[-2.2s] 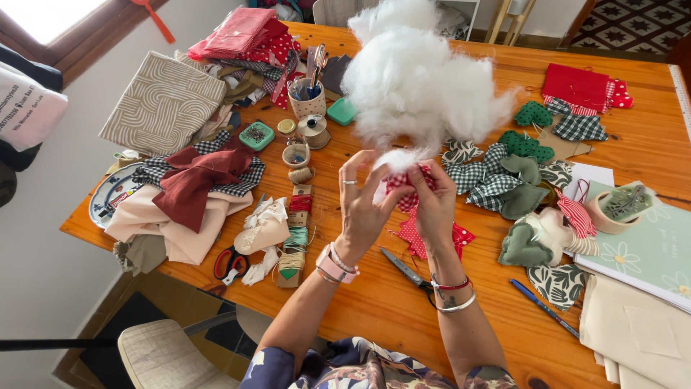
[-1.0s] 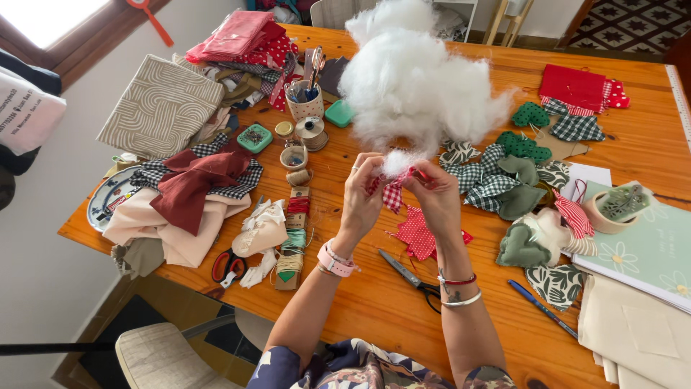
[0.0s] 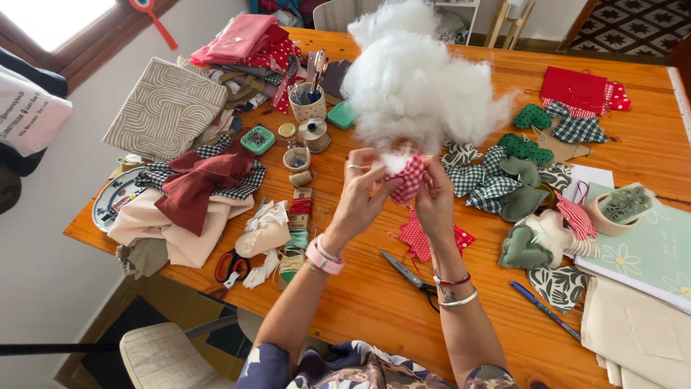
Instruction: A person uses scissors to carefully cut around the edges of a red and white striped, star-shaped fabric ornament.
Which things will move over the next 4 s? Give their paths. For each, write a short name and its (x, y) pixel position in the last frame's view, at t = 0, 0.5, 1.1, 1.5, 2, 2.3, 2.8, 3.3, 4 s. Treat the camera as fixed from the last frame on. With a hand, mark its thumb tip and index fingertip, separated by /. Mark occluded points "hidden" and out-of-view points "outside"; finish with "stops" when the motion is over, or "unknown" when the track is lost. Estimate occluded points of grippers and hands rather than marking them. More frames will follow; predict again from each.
red and white gingham fabric star: (406, 179) (412, 177) (404, 176) (412, 187) (418, 183) (409, 186) (400, 169) (412, 186) (405, 196)
small tuft of white stuffing: (393, 163) (396, 163) (392, 155) (399, 164) (403, 168) (403, 167) (385, 161) (407, 167) (407, 177)
left hand: (401, 180)/(390, 182) (408, 182)/(394, 185) (404, 181)/(390, 166) (402, 185)/(398, 198) (409, 186)/(395, 184) (402, 182)/(398, 177) (400, 179)/(387, 180) (401, 179)/(393, 165) (420, 205)/(404, 195)
right hand: (404, 172)/(400, 170) (406, 169)/(402, 169) (403, 169)/(399, 168) (412, 172)/(411, 170) (412, 169)/(412, 172) (409, 171)/(408, 172) (435, 163)/(409, 156) (421, 162)/(417, 169) (413, 173)/(414, 187)

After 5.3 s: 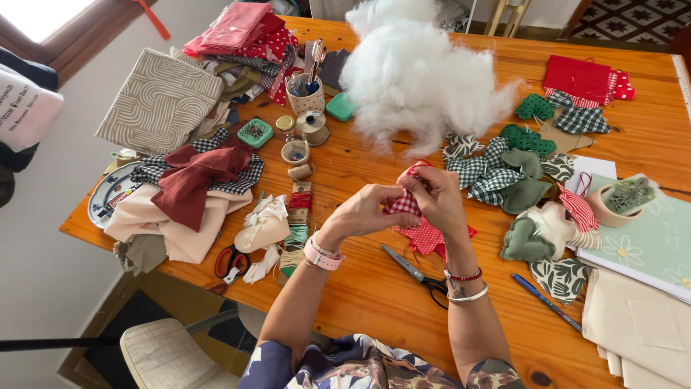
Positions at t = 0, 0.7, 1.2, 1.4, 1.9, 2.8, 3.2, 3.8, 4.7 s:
red and white gingham fabric star: (405, 200) (413, 202) (416, 186) (412, 191) (413, 193) (408, 191) (408, 192) (413, 194) (446, 155)
left hand: (417, 221)/(400, 219) (401, 197)/(401, 198) (423, 205)/(411, 190) (425, 203)/(408, 182) (425, 216)/(409, 208) (425, 208)/(412, 198) (422, 208)/(408, 202) (419, 209)/(408, 210) (438, 143)/(439, 144)
right hand: (396, 176)/(402, 187) (408, 178)/(412, 187) (418, 164)/(416, 173) (415, 166)/(413, 175) (404, 171)/(403, 178) (408, 175)/(415, 179) (404, 173)/(408, 177) (408, 170)/(409, 177) (412, 148)/(415, 132)

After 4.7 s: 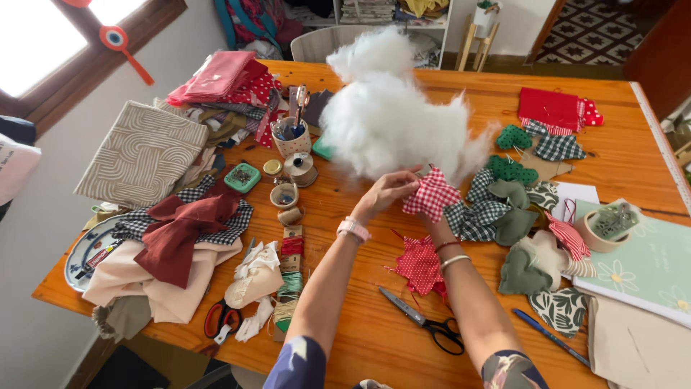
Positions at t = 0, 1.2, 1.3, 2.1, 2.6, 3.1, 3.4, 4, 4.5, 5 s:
red and white gingham fabric star: (432, 194) (420, 220) (415, 246) (373, 257) (396, 253) (401, 267) (409, 270) (411, 264) (407, 240) (420, 234)
small tuft of white stuffing: hidden (575, 136) (508, 178) (398, 198) (392, 212) (388, 225) (387, 237) (387, 242) (391, 225) (401, 243)
large pile of white stuffing: (393, 117) (395, 131) stops
left hand: (423, 184)/(424, 184) (409, 218)/(410, 213) (413, 244)/(414, 236) (387, 240)/(383, 230) (384, 247)/(379, 243) (390, 253)/(365, 257) (394, 268)/(381, 227) (404, 268)/(408, 269) (402, 239)/(399, 233) (409, 258)/(392, 269)
right hand: (398, 184)/(399, 168) (556, 150)/(611, 127) (523, 165)/(511, 182) (386, 237)/(404, 202) (395, 249)/(397, 237) (401, 248)/(405, 248) (403, 243)/(405, 244) (404, 239)/(405, 243) (402, 229)/(401, 226) (412, 219)/(413, 229)

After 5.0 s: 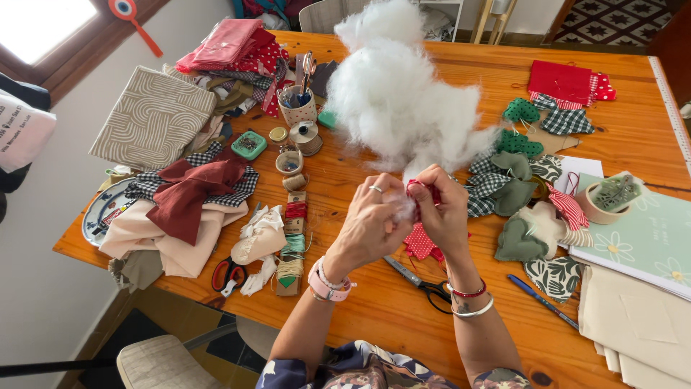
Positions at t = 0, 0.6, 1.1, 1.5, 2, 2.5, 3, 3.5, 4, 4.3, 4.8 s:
red and white gingham fabric star: (419, 197) (420, 200) (412, 202) (411, 212) (421, 201) (395, 183) (393, 189) (400, 204) (401, 192) (398, 194) (407, 191)
small tuft of white stuffing: (401, 205) (397, 197) (403, 219) (387, 196) (404, 207) (367, 184) (369, 178) (386, 196) (384, 180) (397, 198) (395, 175)
left hand: (408, 220)/(390, 230) (421, 224)/(394, 201) (419, 245)/(404, 238) (412, 232)/(378, 205) (405, 220)/(397, 228) (384, 195)/(369, 180) (384, 195)/(367, 169) (396, 210)/(392, 188) (402, 199)/(389, 183) (410, 213)/(399, 221) (370, 191)/(355, 175)
right hand: (412, 181)/(412, 191) (428, 178)/(427, 188) (402, 192)/(409, 199) (420, 182)/(422, 195) (415, 182)/(417, 197) (381, 203)/(393, 183) (405, 218)/(386, 158) (390, 179)/(398, 197) (406, 171)/(402, 186) (397, 178)/(396, 189) (415, 165)/(411, 182)

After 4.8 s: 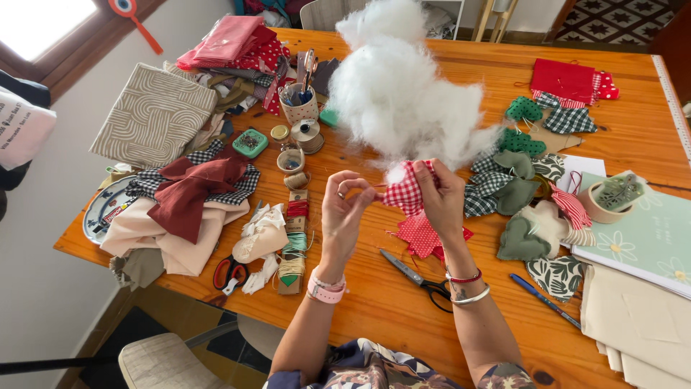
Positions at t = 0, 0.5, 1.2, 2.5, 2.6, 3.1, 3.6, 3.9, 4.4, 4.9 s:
left hand: (370, 190)/(356, 174) (408, 201)/(396, 192) (393, 182)/(380, 174) (415, 206)/(397, 195) (421, 208)/(404, 195) (412, 198)/(402, 181) (412, 196)/(408, 190) (404, 202)/(402, 210) (404, 198)/(397, 203) (399, 167)/(403, 160)
right hand: (416, 164)/(412, 181) (410, 169)/(406, 178) (409, 170)/(405, 177) (414, 170)/(411, 177) (412, 172)/(410, 179) (420, 165)/(418, 173) (417, 168)/(416, 179) (418, 175)/(416, 173) (406, 191)/(410, 187) (407, 182)/(410, 183)

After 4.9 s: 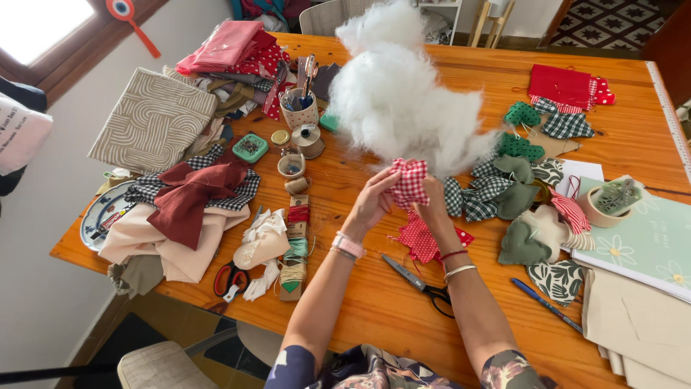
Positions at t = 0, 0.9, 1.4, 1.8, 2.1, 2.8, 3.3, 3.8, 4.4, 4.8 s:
red and white gingham fabric star: (408, 184) (395, 202) (400, 211) (395, 217) (399, 218) (403, 211) (395, 207) (406, 215) (409, 203) (410, 201)
small tuft of white stuffing: hidden (474, 135) (398, 154) (393, 175) (389, 180) (389, 188) (387, 184) (393, 200) (397, 175) (400, 198)
left hand: (400, 173)/(404, 167) (398, 214)/(392, 205) (396, 204)/(392, 197) (391, 197)/(387, 196) (388, 198)/(385, 201) (393, 200)/(393, 193) (380, 200)/(387, 194) (399, 210)/(396, 220) (409, 202)/(395, 186) (410, 210)/(406, 214)
right hand: (407, 187)/(410, 188) (489, 148)/(485, 153) (403, 203)/(402, 165) (396, 207)/(400, 195) (398, 197)/(405, 194) (409, 187)/(406, 186) (405, 190)/(397, 185) (403, 189)/(398, 189) (413, 179)/(410, 185) (405, 185)/(404, 189)

